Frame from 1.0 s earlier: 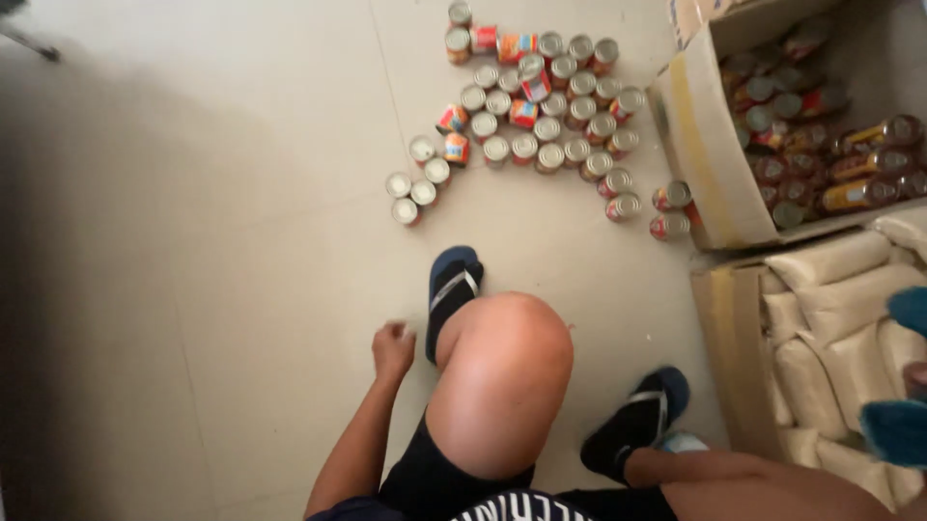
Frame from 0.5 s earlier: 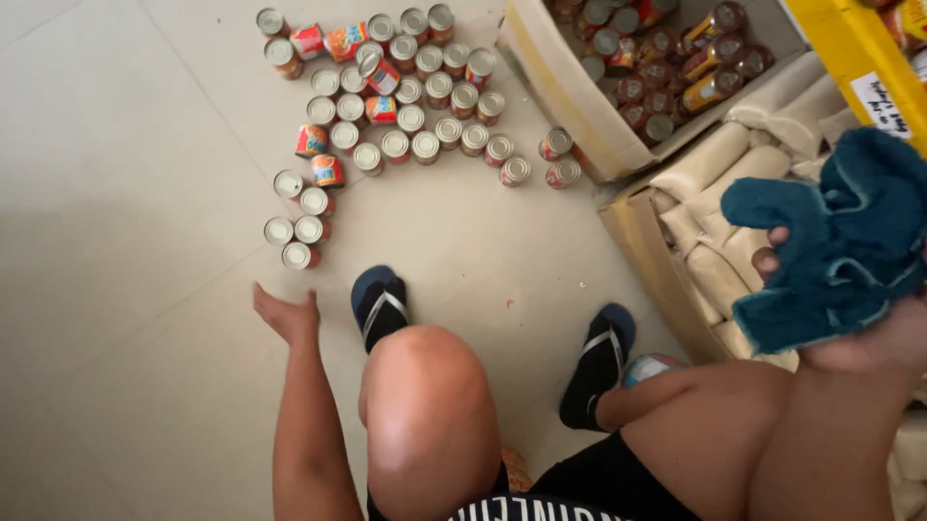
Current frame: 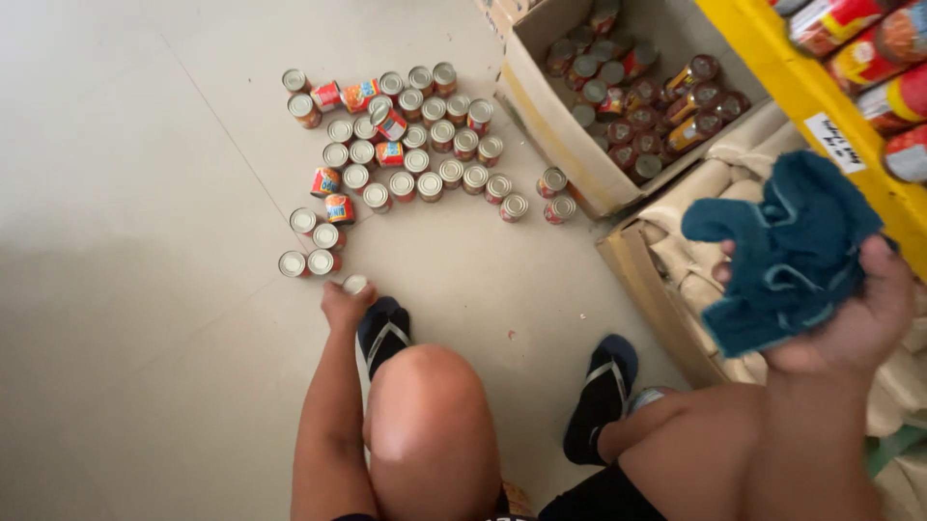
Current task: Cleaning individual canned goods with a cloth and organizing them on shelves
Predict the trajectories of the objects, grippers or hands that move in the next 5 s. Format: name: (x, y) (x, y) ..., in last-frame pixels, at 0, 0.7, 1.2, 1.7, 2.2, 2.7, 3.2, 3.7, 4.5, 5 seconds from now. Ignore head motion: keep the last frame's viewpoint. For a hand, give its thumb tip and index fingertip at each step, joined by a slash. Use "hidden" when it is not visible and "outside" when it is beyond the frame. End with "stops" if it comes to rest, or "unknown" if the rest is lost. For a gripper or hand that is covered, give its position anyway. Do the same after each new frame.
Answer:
small red-labeled can: (356, 289) (532, 121) (558, 169) (578, 210) (591, 223) (585, 216) (574, 155) (582, 197) (600, 204) (600, 214)
teal cloth: (785, 253) (821, 234) (765, 233) (664, 222) (629, 208) (646, 221) (700, 216) (660, 205) (659, 224) (664, 212)
left hand: (369, 284)/(342, 286) (527, 117)/(553, 82) (539, 114)/(590, 144) (581, 150)/(617, 175) (607, 166)/(623, 183) (604, 132)/(616, 191) (563, 97)/(586, 133) (587, 139)/(608, 170) (611, 155)/(611, 170) (622, 153)/(637, 175)
right hand: (878, 246)/(803, 180) (915, 232)/(852, 182) (824, 216)/(807, 171) (680, 205)/(672, 172) (656, 167)/(636, 163) (640, 205)/(668, 171) (744, 179)/(760, 165) (656, 204)/(676, 181) (675, 172)/(669, 179) (670, 189)/(681, 173)

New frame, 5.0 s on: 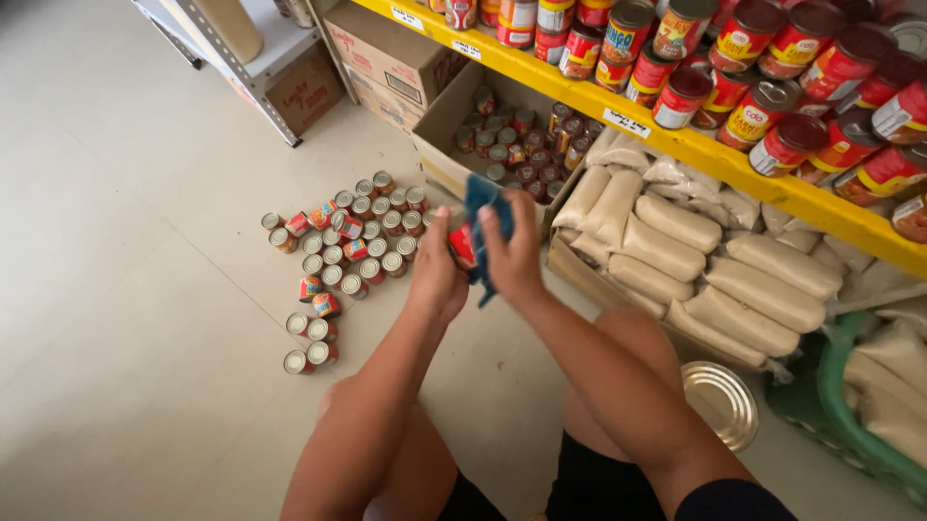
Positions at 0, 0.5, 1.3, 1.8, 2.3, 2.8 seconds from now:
small red-labeled can: (463, 246) (458, 250) (458, 244) (424, 223) (418, 223) (426, 224)
teal cloth: (487, 229) (484, 238) (481, 231) (492, 229) (448, 239) (457, 237)
left hand: (442, 205)/(467, 214) (442, 207)/(464, 224) (438, 197)/(462, 217) (373, 194)/(427, 209) (381, 193)/(420, 209) (393, 199)/(423, 209)
right hand: (479, 214)/(488, 204) (470, 219)/(482, 215) (469, 218)/(479, 208) (483, 210)/(491, 196) (449, 254)/(439, 234) (458, 264)/(446, 231)

